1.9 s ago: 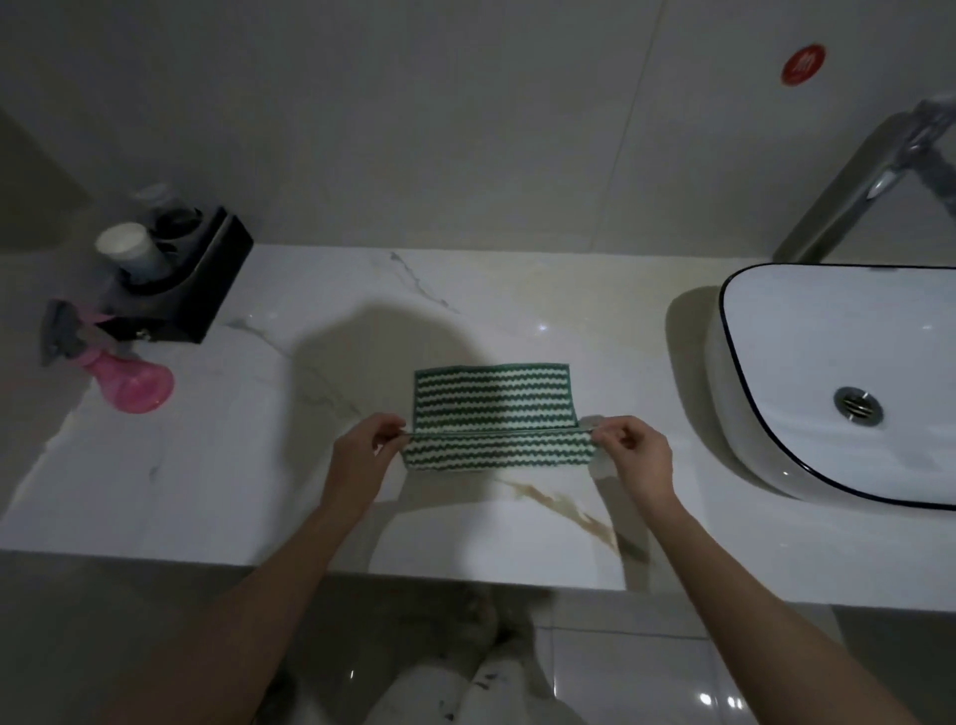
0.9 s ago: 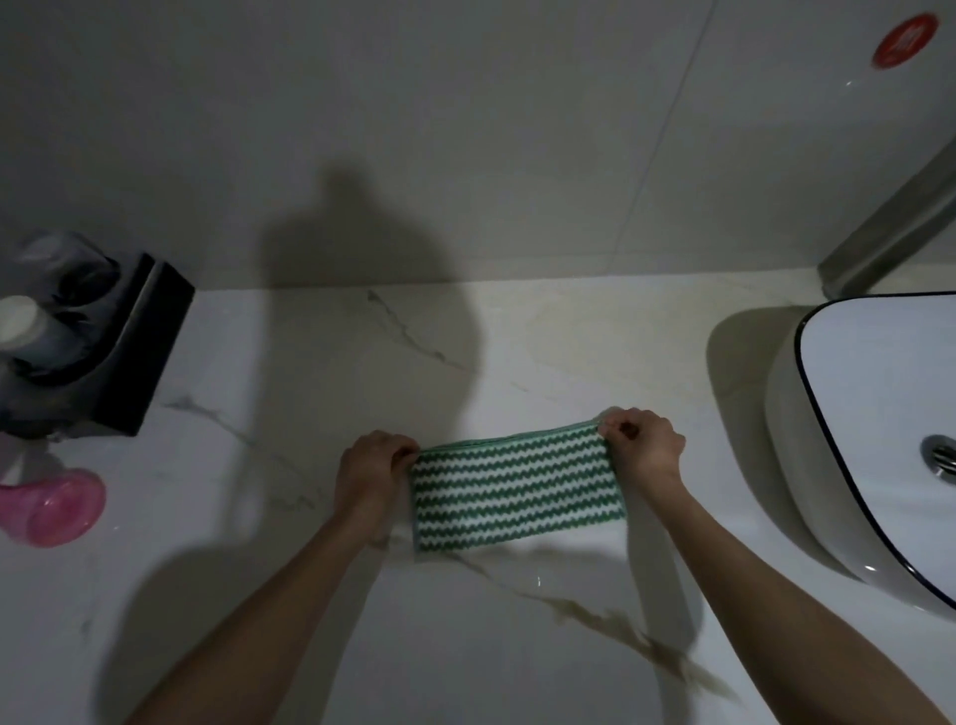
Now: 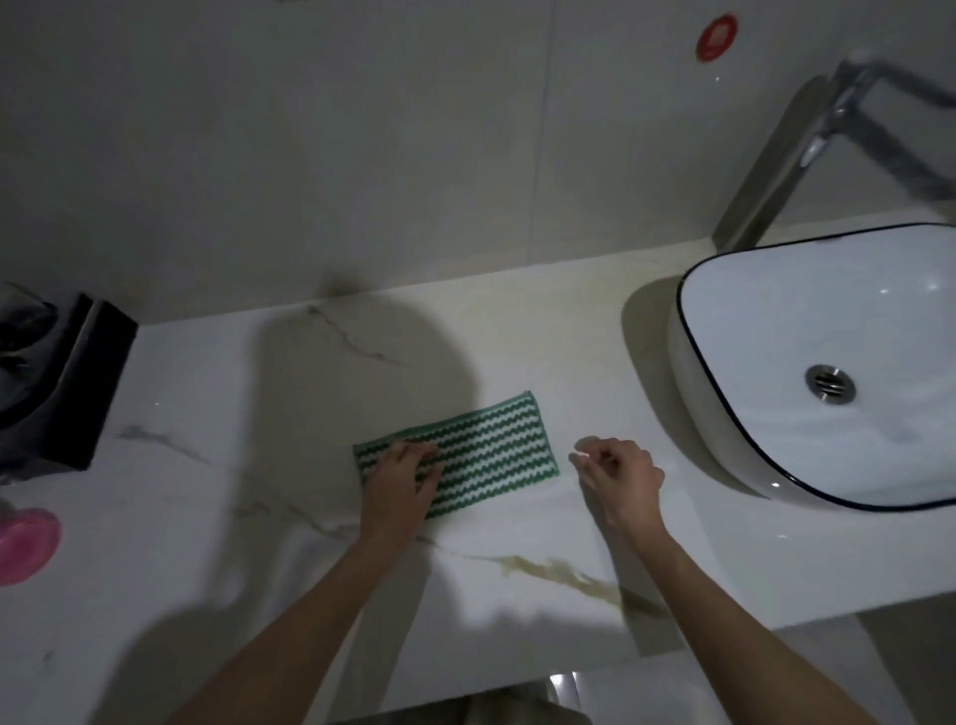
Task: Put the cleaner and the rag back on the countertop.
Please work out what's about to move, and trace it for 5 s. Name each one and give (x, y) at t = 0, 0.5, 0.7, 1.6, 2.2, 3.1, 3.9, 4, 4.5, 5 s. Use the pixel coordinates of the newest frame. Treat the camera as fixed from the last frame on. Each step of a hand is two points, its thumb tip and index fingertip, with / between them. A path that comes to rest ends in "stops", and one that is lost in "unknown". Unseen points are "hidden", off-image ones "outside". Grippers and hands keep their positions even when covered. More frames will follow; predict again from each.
green and white striped rag: (459, 459) (459, 459) (459, 467) (453, 467) (424, 467) (403, 472) stops
left hand: (440, 463)/(436, 459) (492, 403)/(505, 386) (517, 402)/(538, 386) (514, 398)/(517, 398) (440, 404)/(451, 405) (333, 447)/(355, 447) (377, 493)/(357, 512) (374, 499)/(358, 515) (355, 474)/(349, 460) (371, 456)/(365, 446)
right hand: (576, 455)/(578, 452) (551, 489)/(562, 490) (540, 482)/(548, 490) (548, 471)/(548, 472) (482, 484)/(492, 481) (382, 551)/(379, 520) (449, 495)/(453, 493) stops

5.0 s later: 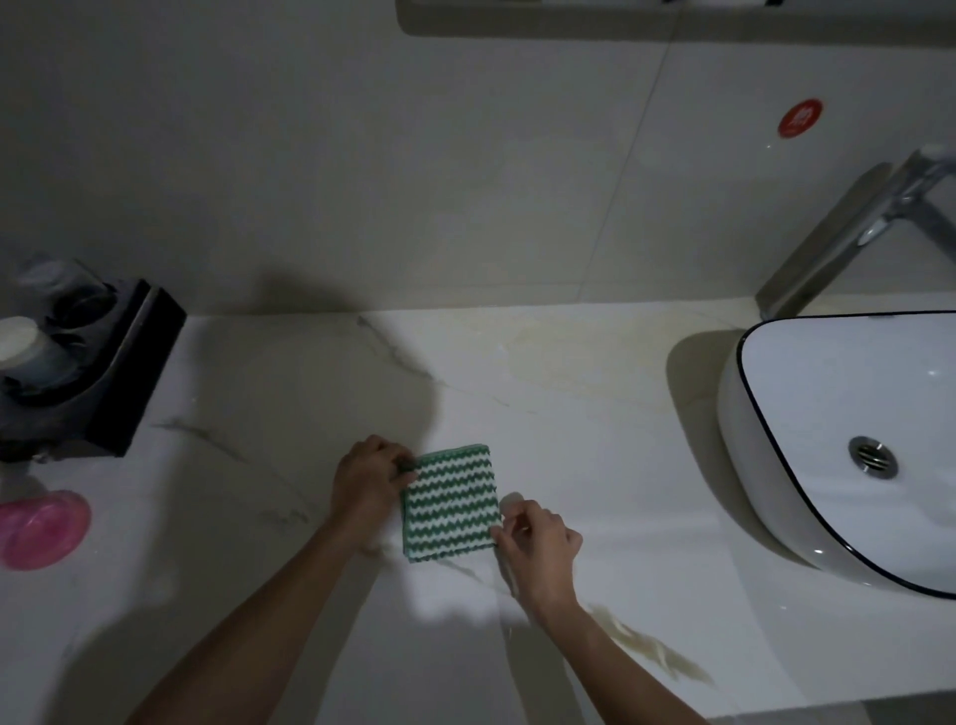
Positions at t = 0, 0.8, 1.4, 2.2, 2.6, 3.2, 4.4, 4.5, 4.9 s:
green and white striped rag: (451, 502) (449, 503) (449, 503) (451, 503) (453, 504) (451, 504) (118, 696) (55, 685) outside
left hand: (414, 477)/(409, 466) (407, 495)/(410, 487) (425, 528)/(421, 497) (434, 540)/(418, 495) (427, 560)/(431, 558) (428, 557)/(417, 551) outside/(26, 679) outside outside
right hand: (493, 525)/(502, 520) (501, 518)/(504, 522) (467, 527)/(456, 477) (468, 527)/(460, 468) (504, 568)/(490, 535) (500, 533)/(488, 536) (176, 624)/(164, 644) (121, 616)/(104, 630) (26, 678)/(19, 697)

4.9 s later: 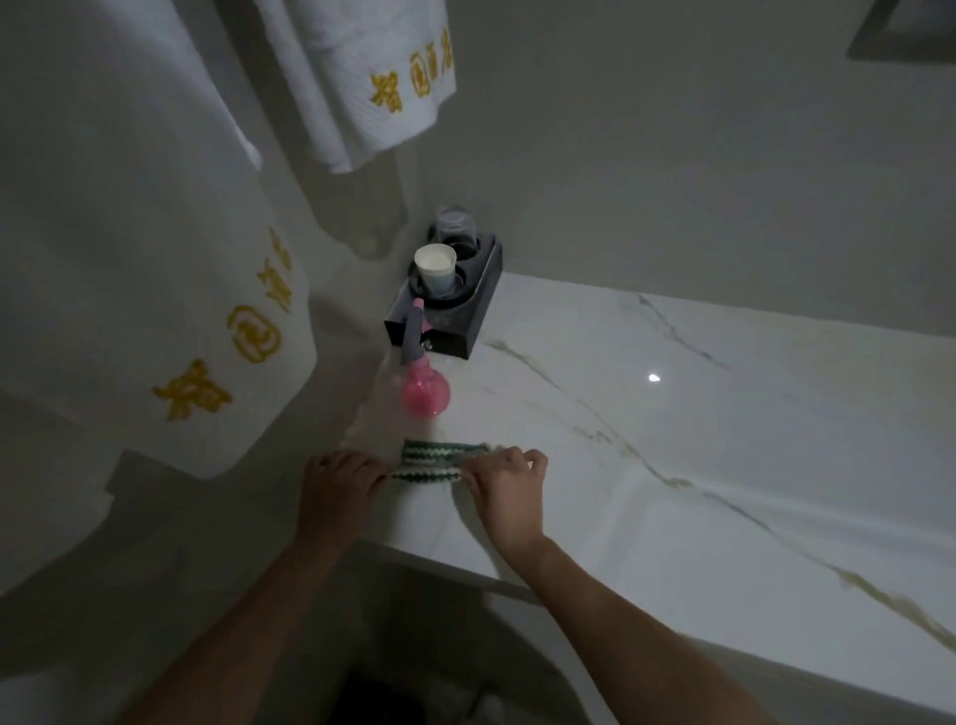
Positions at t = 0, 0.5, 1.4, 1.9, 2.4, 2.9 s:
green and white striped rag: (435, 460) (434, 494) (434, 493) (433, 493) (438, 493) (442, 493)
left hand: (384, 474)/(379, 478) (376, 532)/(377, 529) (409, 455)/(409, 448) (409, 447)/(405, 443) (411, 501)/(420, 475) (443, 491)/(439, 466)
right hand: (469, 473)/(465, 483) (469, 549)/(470, 556) (481, 487)/(478, 472) (473, 504)/(471, 483) (455, 543)/(459, 518) (511, 523)/(517, 492)

